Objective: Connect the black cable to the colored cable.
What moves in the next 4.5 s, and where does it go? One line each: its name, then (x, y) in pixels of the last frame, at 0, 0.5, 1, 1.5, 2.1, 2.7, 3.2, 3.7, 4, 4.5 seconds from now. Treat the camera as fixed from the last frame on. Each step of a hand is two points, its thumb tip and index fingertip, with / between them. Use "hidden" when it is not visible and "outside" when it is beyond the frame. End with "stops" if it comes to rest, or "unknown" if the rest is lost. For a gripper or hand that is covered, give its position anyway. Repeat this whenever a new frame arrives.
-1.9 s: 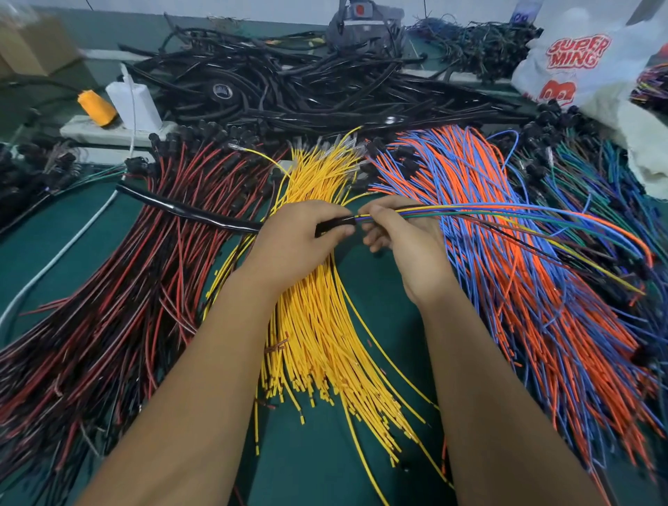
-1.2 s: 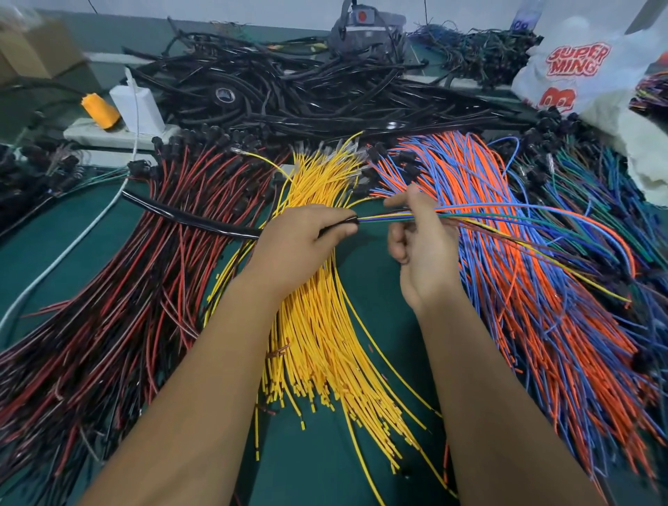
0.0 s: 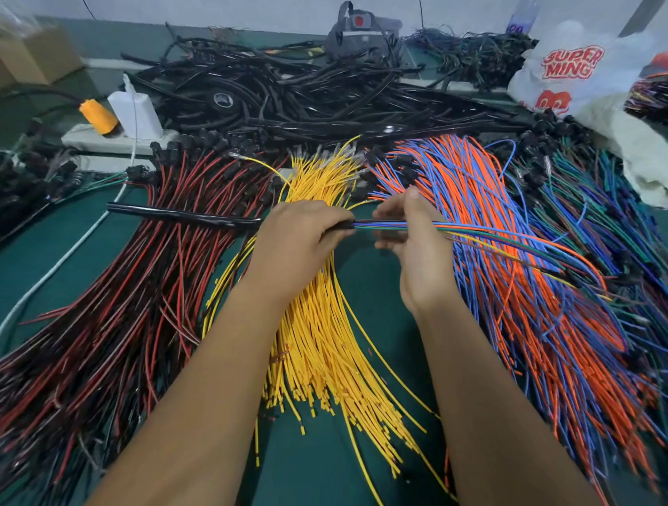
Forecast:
black cable sleeve: (228, 222) (232, 244) (245, 246) (229, 249) (206, 248) (218, 248) (229, 254) stops
multicolored wire bundle with connectors: (459, 230) (454, 228) (448, 230) (444, 233) (411, 214) (406, 230) (406, 233) (407, 225) stops
left hand: (351, 226)/(351, 220) (367, 236)/(335, 247) (372, 234)/(373, 214) (358, 242)/(340, 246) (327, 221)/(311, 237) (354, 239)/(331, 252) (375, 250)/(352, 251) (370, 234)/(335, 260) (374, 257)/(336, 264) (371, 232)/(370, 226)
right hand: (410, 193)/(382, 213) (406, 193)/(386, 226) (366, 205)/(354, 224) (389, 202)/(360, 216) (436, 184)/(411, 196) (408, 191)/(392, 225) (393, 192)/(351, 217) (369, 203)/(371, 222) (375, 197)/(377, 221) (355, 204)/(363, 222)

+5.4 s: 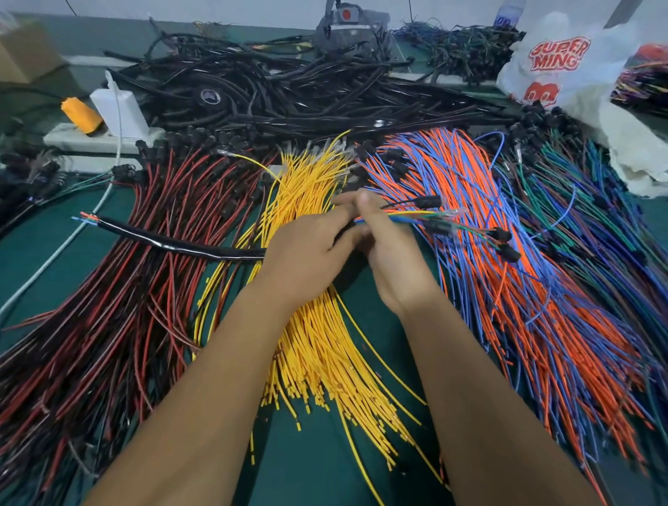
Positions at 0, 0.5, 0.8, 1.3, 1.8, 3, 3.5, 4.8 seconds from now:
black cable sleeve: (221, 254) (196, 252) (210, 247) (199, 253) (206, 250) (200, 247) (210, 242) (208, 254)
multicolored wire bundle with connectors: (397, 216) (379, 219) (388, 230) (378, 220) (375, 223) (362, 223) (362, 219) (351, 197)
left hand: (363, 222)/(366, 207) (355, 231)/(335, 236) (361, 238)/(317, 259) (357, 225)/(335, 254) (366, 243)/(334, 246) (347, 225)/(345, 228) (353, 226)/(329, 236) (332, 189)/(340, 227)
right hand: (357, 194)/(334, 204) (431, 179)/(399, 185) (437, 181)/(401, 219) (387, 185)/(395, 201) (418, 179)/(390, 203) (400, 185)/(383, 183) (412, 178)/(375, 179) (364, 206)/(359, 200)

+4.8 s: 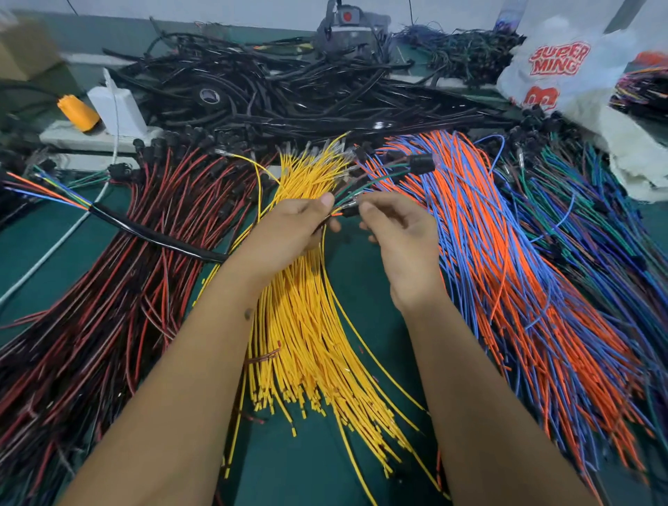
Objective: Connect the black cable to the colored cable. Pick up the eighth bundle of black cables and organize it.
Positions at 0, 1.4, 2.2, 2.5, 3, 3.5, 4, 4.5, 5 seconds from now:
black cable sleeve: (204, 255) (183, 252) hidden outside outside outside stops
multicolored wire bundle with connectors: (350, 198) (365, 208) outside outside (4, 172) (1, 165) stops
bunch of red, yellow, orange and blue wires: hidden hidden hidden hidden hidden hidden (93, 189) (271, 196) (436, 202)
left hand: (331, 190)/(338, 228) (332, 219)/(341, 194) outside outside outside (180, 203)/(156, 184) (85, 193)/(103, 184) (281, 187)/(305, 166) (223, 213)/(229, 229)
right hand: (363, 208)/(358, 202) (359, 205)/(364, 196) (25, 46)/(53, 33) outside (170, 196)/(143, 206) (255, 223)/(236, 230) (263, 229)/(237, 230) (289, 190)/(278, 209) (468, 133)/(464, 135)

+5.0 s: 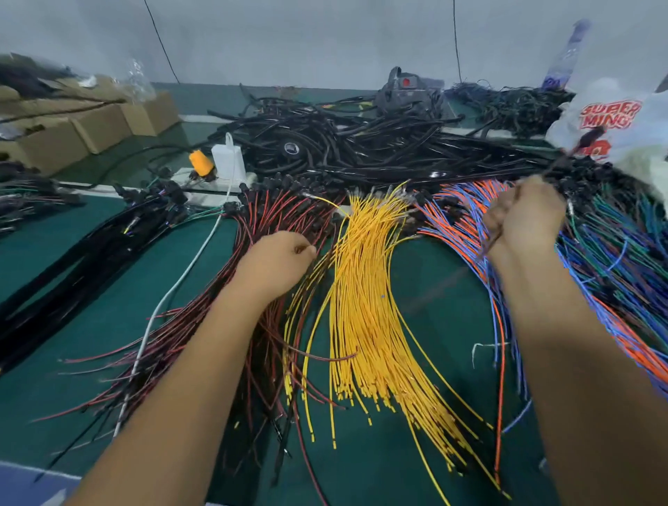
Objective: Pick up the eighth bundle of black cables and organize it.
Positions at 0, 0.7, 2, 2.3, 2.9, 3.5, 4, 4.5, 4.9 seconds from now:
bunch of red, yellow, orange and blue wires: (491, 242) (452, 330) (429, 300) (422, 288) (382, 278) (382, 294) (382, 296) (391, 289) (390, 287)
left hand: (313, 243)/(314, 256) (360, 229)/(355, 225) (419, 250)/(425, 246) (427, 231)/(448, 242) (386, 203)/(394, 220) (385, 219)/(397, 234) (385, 218)/(397, 235) (401, 224)/(418, 236) (398, 224)/(407, 240)
right hand: (520, 187)/(516, 189) (446, 238)/(435, 249) (434, 241)/(423, 245) (419, 242)/(402, 245) (375, 272)/(409, 300) (428, 253)/(440, 226) (445, 238)/(447, 241) (416, 211)/(410, 219) (409, 220)/(397, 234)

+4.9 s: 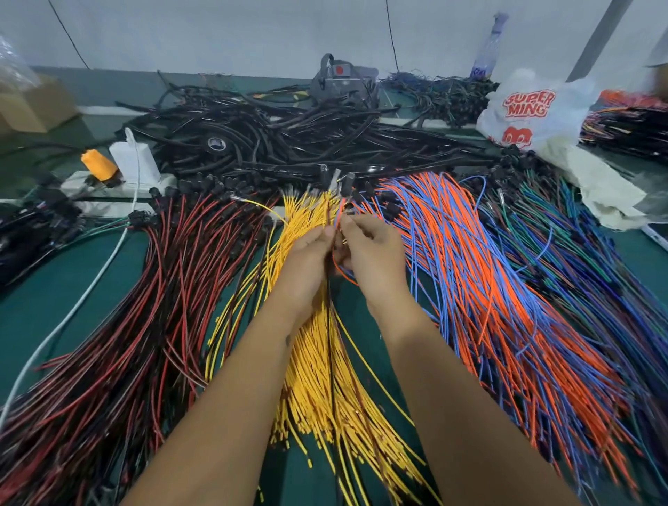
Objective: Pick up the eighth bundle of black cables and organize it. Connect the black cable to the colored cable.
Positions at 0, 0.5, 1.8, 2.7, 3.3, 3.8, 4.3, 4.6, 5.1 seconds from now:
bunch of red, yellow, orange and blue wires: (329, 297) (314, 303) (289, 268) (426, 331) (424, 331) (423, 332) (411, 340) (327, 316) (309, 317)
left hand: (333, 226)/(342, 244) (316, 220)/(322, 237) (254, 147)/(267, 153) (430, 239)/(440, 262) (430, 240)/(440, 264) (424, 240)/(436, 262) (394, 231)/(412, 251) (330, 211)/(342, 225) (293, 224)/(310, 240)
right hand: (344, 222)/(332, 238) (393, 276)/(379, 263) (276, 325)/(295, 332) (526, 236)/(521, 241) (513, 255)/(523, 265) (580, 180)/(579, 175) (515, 201)/(514, 224) (409, 208)/(393, 212) (338, 242)/(323, 229)

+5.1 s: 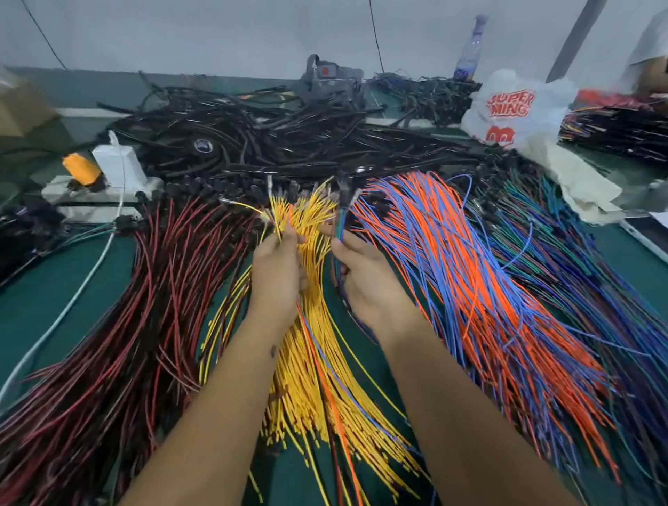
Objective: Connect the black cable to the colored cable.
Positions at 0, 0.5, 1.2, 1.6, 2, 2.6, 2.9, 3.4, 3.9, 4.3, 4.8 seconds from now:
bunch of red, yellow, orange and blue wires: (303, 318) (311, 321) (312, 323) (318, 322) (315, 323) (384, 233) (437, 195) (435, 233) (436, 245) (440, 248) (436, 252)
left hand: (284, 226)/(302, 241) (311, 234)/(332, 242) (326, 241)/(339, 255) (327, 247)/(327, 259) (324, 247)/(325, 258) (295, 268)/(299, 295) (321, 242)/(327, 260) (330, 259)/(336, 279) (313, 251)/(324, 253) (319, 249)/(323, 247) (256, 220)/(295, 212)
right hand: (329, 243)/(315, 231) (338, 240)/(328, 230) (322, 222)/(327, 247) (325, 212)/(320, 230) (310, 223)/(312, 246) (464, 173)/(460, 188) (414, 176)/(401, 183) (347, 242)/(342, 257) (342, 245)/(341, 252) (334, 251)/(335, 254) (326, 255)/(326, 257)

